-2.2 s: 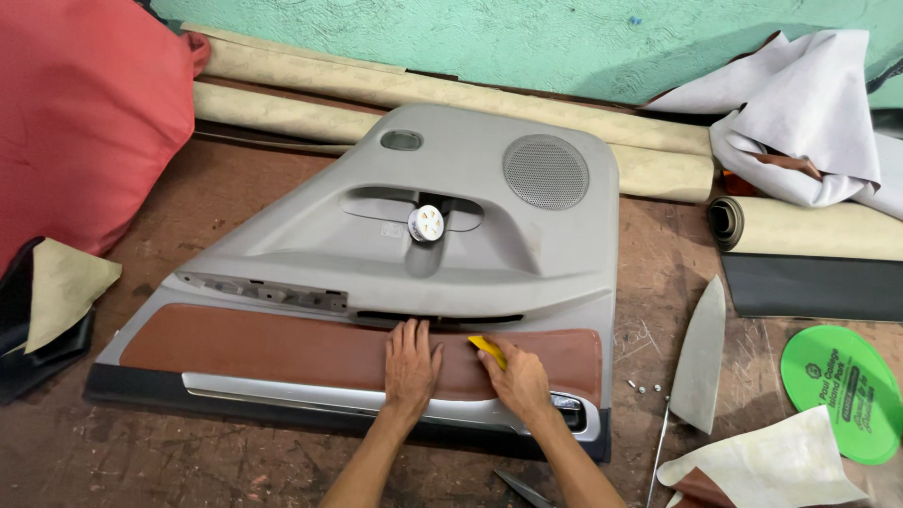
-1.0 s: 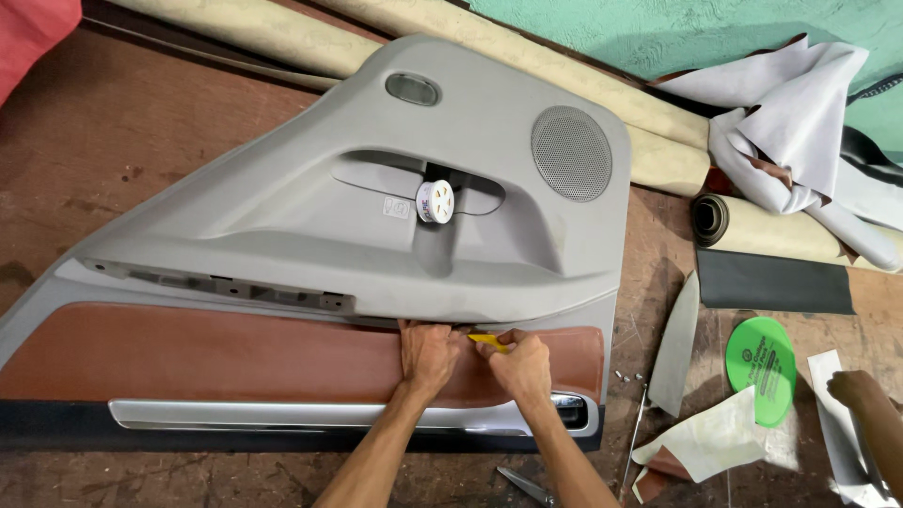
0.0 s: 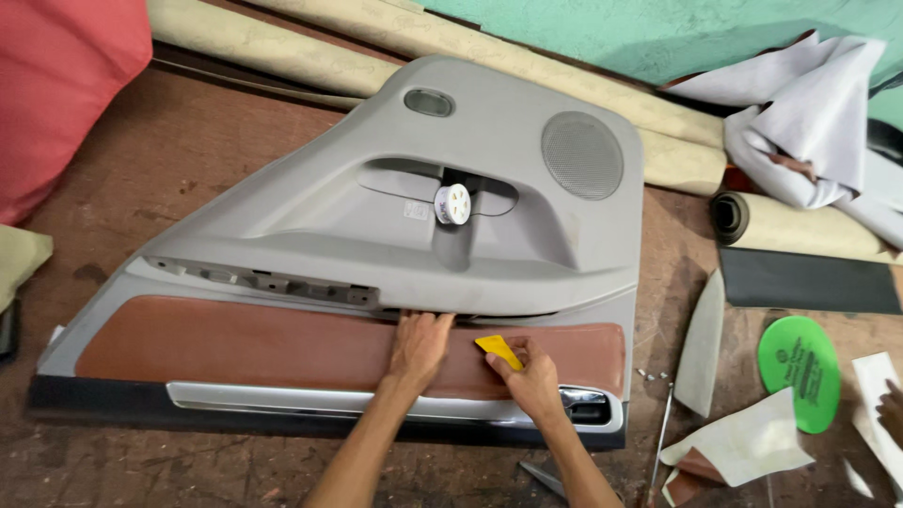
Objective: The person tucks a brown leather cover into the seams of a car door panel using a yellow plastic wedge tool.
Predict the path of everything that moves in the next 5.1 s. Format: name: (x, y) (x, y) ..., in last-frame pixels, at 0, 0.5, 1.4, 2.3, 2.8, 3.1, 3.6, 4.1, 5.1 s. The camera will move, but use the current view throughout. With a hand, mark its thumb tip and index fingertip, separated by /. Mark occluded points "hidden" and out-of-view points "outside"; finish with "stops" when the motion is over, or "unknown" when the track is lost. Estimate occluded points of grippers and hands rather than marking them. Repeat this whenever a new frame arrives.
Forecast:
yellow plastic wedge tool: (498, 350) (440, 337) (432, 335) (430, 336) (431, 354) (469, 371) (452, 345) (442, 323) (437, 327)
brown leather cover: (353, 353) (349, 348) (351, 343) (357, 344) (355, 348) (351, 344) (337, 343) (343, 312) (334, 317)
left hand: (440, 328)/(449, 308) (416, 325)/(423, 310) (410, 335)/(433, 304) (415, 334)/(434, 315) (405, 333)/(421, 315) (406, 334)/(417, 315) (409, 341)/(417, 309) (401, 336)/(424, 301) (402, 330)/(424, 304)
right hand: (488, 354)/(504, 341) (440, 340)/(433, 352) (433, 334)/(427, 344) (434, 335)/(430, 342) (435, 352)/(432, 368) (459, 378)/(462, 394) (447, 350)/(441, 354) (429, 322)/(419, 322) (428, 329)/(415, 328)

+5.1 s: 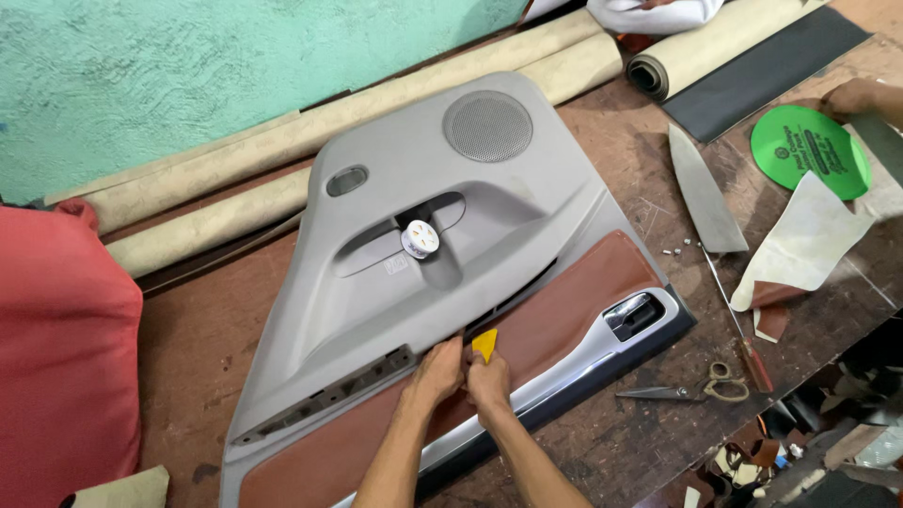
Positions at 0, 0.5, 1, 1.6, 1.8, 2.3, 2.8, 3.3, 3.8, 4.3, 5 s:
yellow plastic wedge tool: (484, 343) (486, 340) (487, 334) (485, 332) (492, 345) (571, 410) (682, 430) (728, 400) (690, 384) (669, 391) (659, 392)
brown leather cover: (402, 395) (402, 395) (400, 391) (404, 392) (409, 392) (436, 407) (462, 414) (464, 395) (467, 399) (470, 381) (466, 388)
left hand: (459, 365)/(461, 333) (461, 369)/(464, 335) (458, 366)/(459, 337) (466, 379)/(467, 333) (459, 377)/(467, 329) (494, 368)/(485, 339) (566, 378)/(559, 368) (542, 384)/(548, 367) (543, 375)/(544, 366) (538, 337)/(534, 307) (546, 334)/(537, 308)
right hand: (477, 350)/(469, 356) (466, 344)/(466, 344) (474, 342)/(467, 346) (466, 341)/(461, 342) (485, 352)/(479, 358) (563, 424)/(562, 420) (684, 448)/(680, 425) (743, 417)/(728, 393) (707, 388)/(694, 379) (687, 396)/(677, 388) (676, 397)/(669, 389)

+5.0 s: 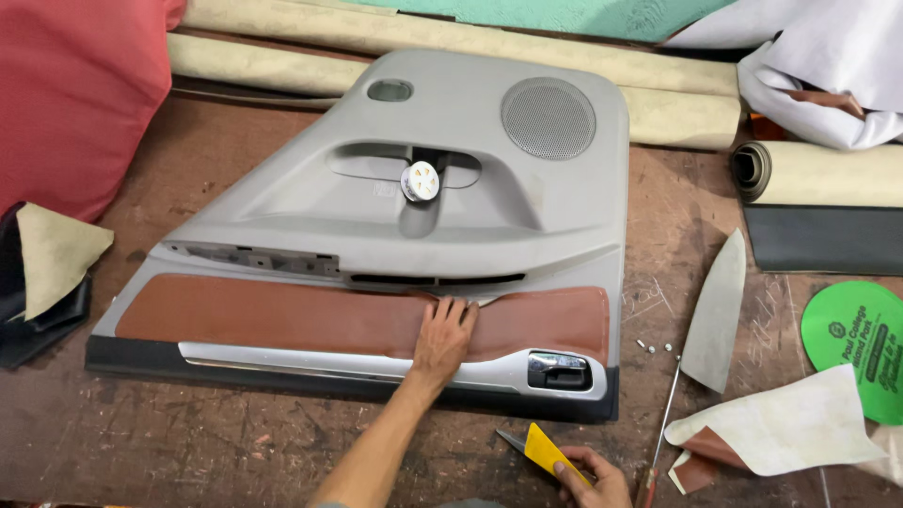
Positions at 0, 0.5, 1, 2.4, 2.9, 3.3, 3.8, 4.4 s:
yellow plastic wedge tool: (547, 452) (542, 389) (495, 315) hidden (488, 315) (477, 309) (493, 312) (511, 316)
right hand: (558, 465)/(560, 456) (548, 407)/(550, 391) (495, 325)/(507, 303) (485, 317)/(485, 308) (513, 335)/(506, 315) (500, 320)/(497, 306) (486, 322)/(488, 317) (512, 325)/(505, 334)

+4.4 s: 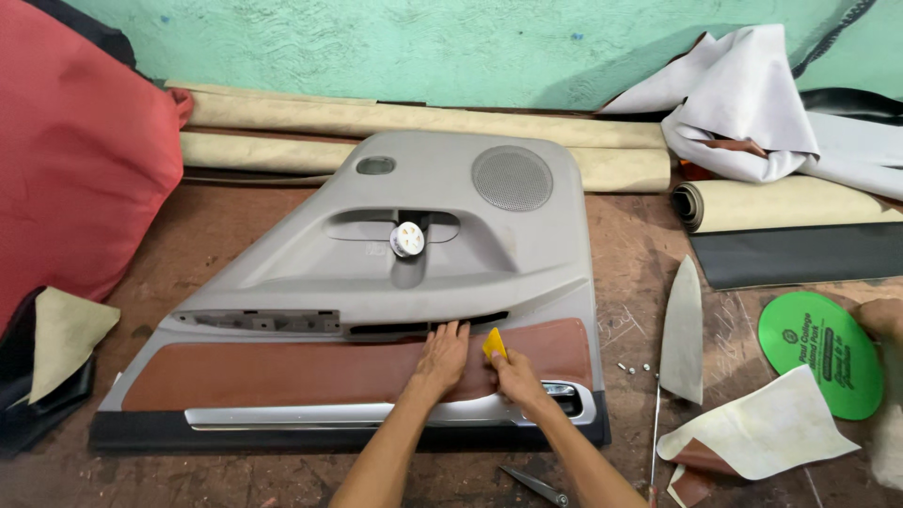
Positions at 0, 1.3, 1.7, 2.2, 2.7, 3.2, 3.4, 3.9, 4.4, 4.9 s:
brown leather cover: (360, 371) (371, 369) (378, 374) (364, 359) (364, 354) (360, 360) (360, 362) (364, 356) (361, 366) (360, 372)
left hand: (459, 349)/(465, 323) (445, 383)/(474, 323) (451, 378)/(471, 338) (429, 353)/(421, 317) (439, 363)/(442, 311) (436, 370)/(445, 318) (436, 368)/(446, 315) (438, 367)/(444, 315) (441, 371)/(446, 318) (440, 372)/(446, 324)
right hand: (496, 353)/(490, 363) (470, 336)/(468, 338) (480, 336)/(474, 340) (474, 346)/(466, 348) (477, 342)/(470, 344) (469, 334)/(470, 336) (472, 337)/(470, 337) (486, 339)/(481, 342) (482, 352)/(475, 361) (479, 341)/(478, 340)

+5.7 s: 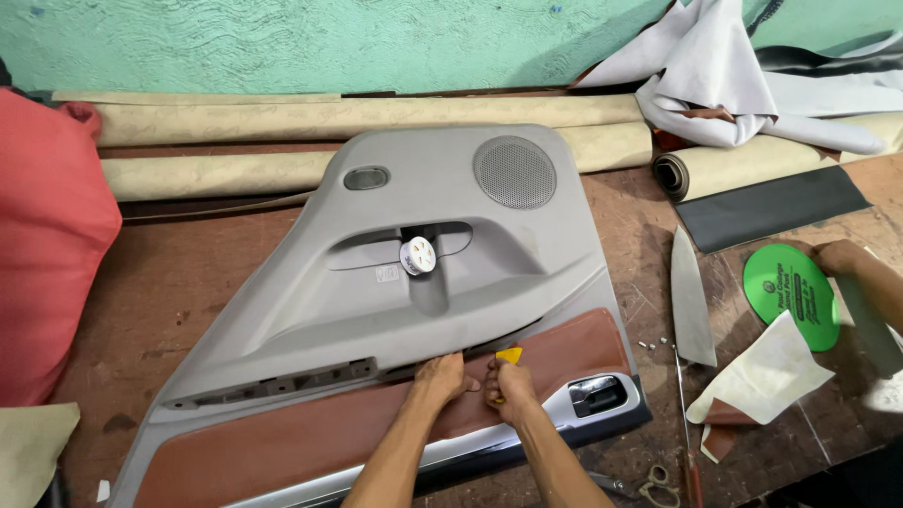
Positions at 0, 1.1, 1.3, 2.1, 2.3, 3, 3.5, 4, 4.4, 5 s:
left hand: (478, 386)/(459, 341) (484, 385)/(464, 343) (482, 386)/(465, 346) (470, 372)/(467, 339) (483, 388)/(464, 344) (472, 374)/(462, 345) (464, 359)/(465, 342) (474, 370)/(468, 343) (480, 377)/(469, 341) (483, 386)/(468, 343)
right hand: (496, 360)/(495, 366) (507, 367)/(501, 376) (502, 366)/(497, 375) (493, 356)/(488, 362) (501, 367)/(500, 375) (489, 346)/(484, 350) (488, 356)/(488, 359) (504, 365)/(500, 372) (496, 360)/(495, 365) (497, 365)/(494, 376)

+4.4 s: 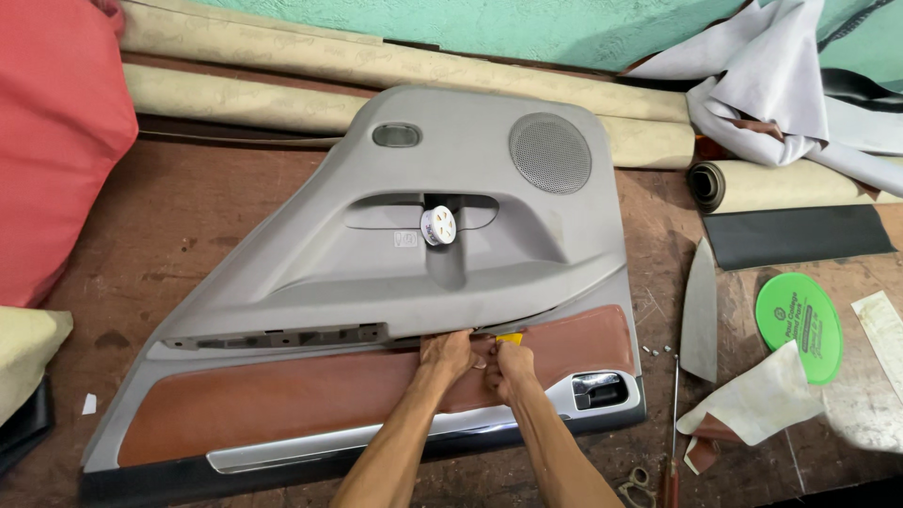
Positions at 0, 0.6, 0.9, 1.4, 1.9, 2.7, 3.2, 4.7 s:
left hand: (482, 358)/(475, 321) (484, 367)/(475, 323) (481, 360)/(474, 322) (475, 351)/(472, 322) (479, 374)/(474, 324) (476, 367)/(474, 326) (466, 345)/(470, 326) (464, 349)/(470, 326)
right hand: (500, 343)/(498, 348) (500, 348)/(496, 359) (494, 352)/(491, 356) (486, 339)/(482, 337) (498, 350)/(494, 360) (492, 344)/(492, 352) (484, 350)/(479, 355) (489, 350)/(484, 359)

